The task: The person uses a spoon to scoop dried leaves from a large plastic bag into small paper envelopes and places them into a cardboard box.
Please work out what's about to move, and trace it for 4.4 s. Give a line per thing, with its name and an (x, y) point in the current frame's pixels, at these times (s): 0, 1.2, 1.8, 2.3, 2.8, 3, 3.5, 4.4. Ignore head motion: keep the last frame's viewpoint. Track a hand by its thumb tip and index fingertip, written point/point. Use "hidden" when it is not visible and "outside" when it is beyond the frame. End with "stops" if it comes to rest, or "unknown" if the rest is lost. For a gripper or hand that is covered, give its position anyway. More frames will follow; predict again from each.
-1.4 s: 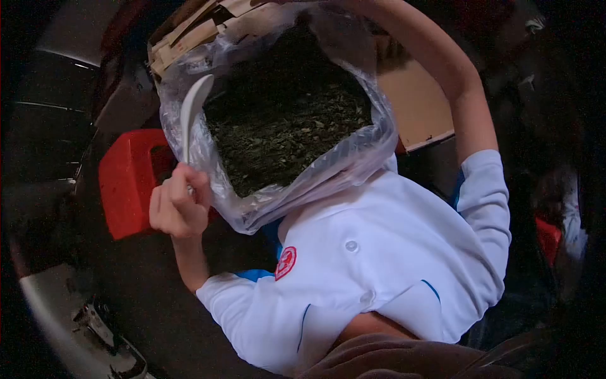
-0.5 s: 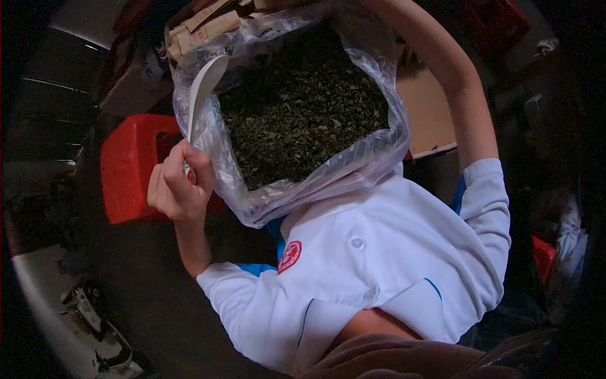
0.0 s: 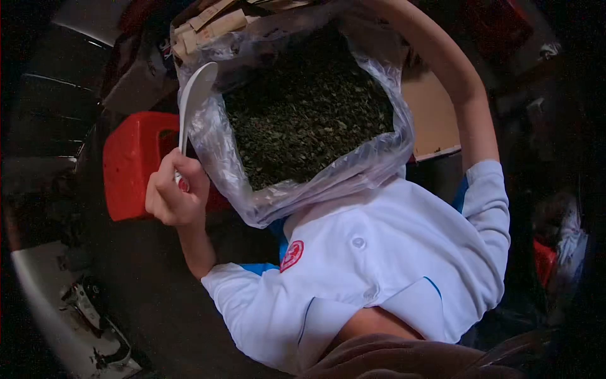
white plastic spoon: (187, 109) (197, 138) (231, 146) (227, 96) (283, 86) (278, 96) (252, 91) (203, 82)
small brown paper envelope: hidden (292, 77) (286, 119) (340, 71) (351, 49) (333, 46) (314, 43) (295, 62)
left hand: (171, 155)/(167, 154) (181, 239)/(161, 216) (195, 174)/(185, 174) (204, 131)/(192, 136) (274, 72)/(262, 81) (261, 72)/(259, 86) (219, 74)/(229, 85) (160, 71)/(171, 84)
right hand: (278, 6)/outside (318, 78)/(266, 71) (311, 131)/(272, 112) (347, 97)/(322, 49) (363, 81)/(349, 27) (350, 79)/(330, 24) (322, 63)/(295, 14) (295, 84)/(278, 44)

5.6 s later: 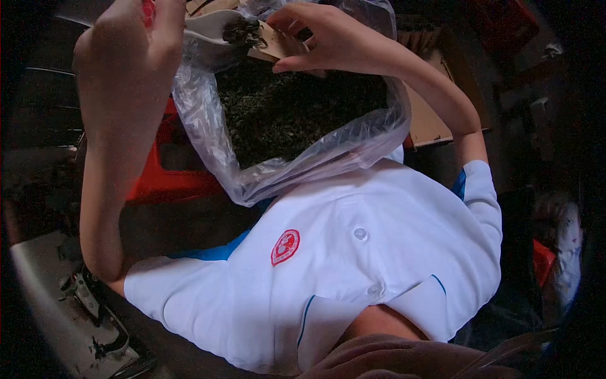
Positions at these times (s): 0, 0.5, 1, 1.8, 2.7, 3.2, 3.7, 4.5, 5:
white plastic spoon: (201, 30) (173, 58) (168, 88) (146, 104) (142, 102) (142, 111) (136, 118) (193, 63) (271, 79)
small brown paper envelope: (282, 45) (297, 34) (297, 27) hidden (434, 41) hidden hidden hidden hidden
left hand: outside/(155, 11) (158, 110)/(153, 114) (144, 135)/(139, 136) (112, 147)/(113, 149) (103, 143)/(106, 150) (108, 152)/(109, 154) (104, 180)/(113, 177) (165, 90)/(160, 96) (259, 69)/(246, 76)
right hand: (283, 61)/(274, 25) (300, 57)/(280, 10) (297, 67)/(284, 14) outside (433, 40)/(444, 30) (452, 40)/(470, 23) outside outside (380, 62)/outside

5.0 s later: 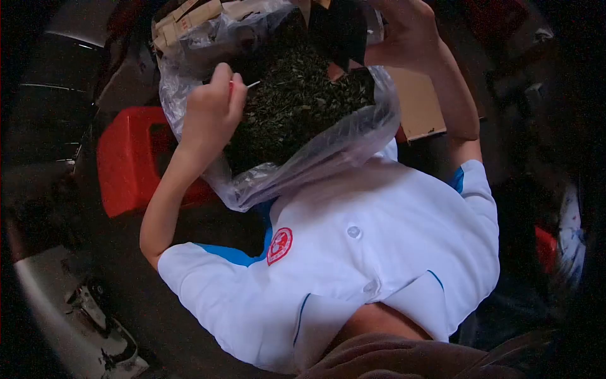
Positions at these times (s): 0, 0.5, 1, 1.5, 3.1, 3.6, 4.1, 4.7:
white plastic spoon: (253, 85) (236, 87) (176, 82) (174, 60) hidden (105, 179) (135, 157) (156, 143)
small brown paper envelope: (339, 36) (270, 21) (269, 44) (269, 57) hidden (386, 43) (389, 47) hidden
left hand: (241, 77)/(229, 85) (211, 71)/(221, 82) (128, 84)/(140, 93) (120, 42)/(133, 54) unknown
right hand: (346, 61)/outside (288, 50)/outside (273, 64)/(249, 18) (271, 78)/(258, 32) unknown

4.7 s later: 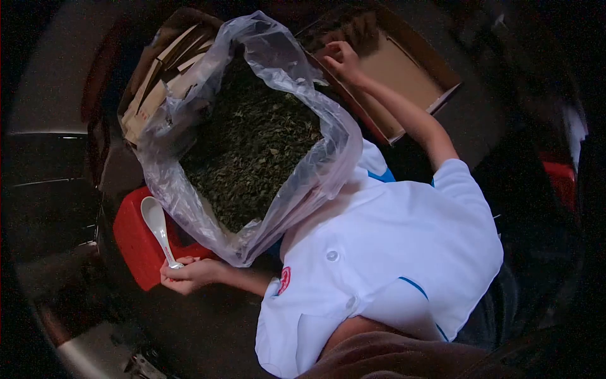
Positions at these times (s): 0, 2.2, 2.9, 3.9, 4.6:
white plastic spoon: (158, 227) hidden (155, 241) (179, 200) (176, 192)
small brown paper envelope: hidden hidden hidden (209, 125) (220, 131)

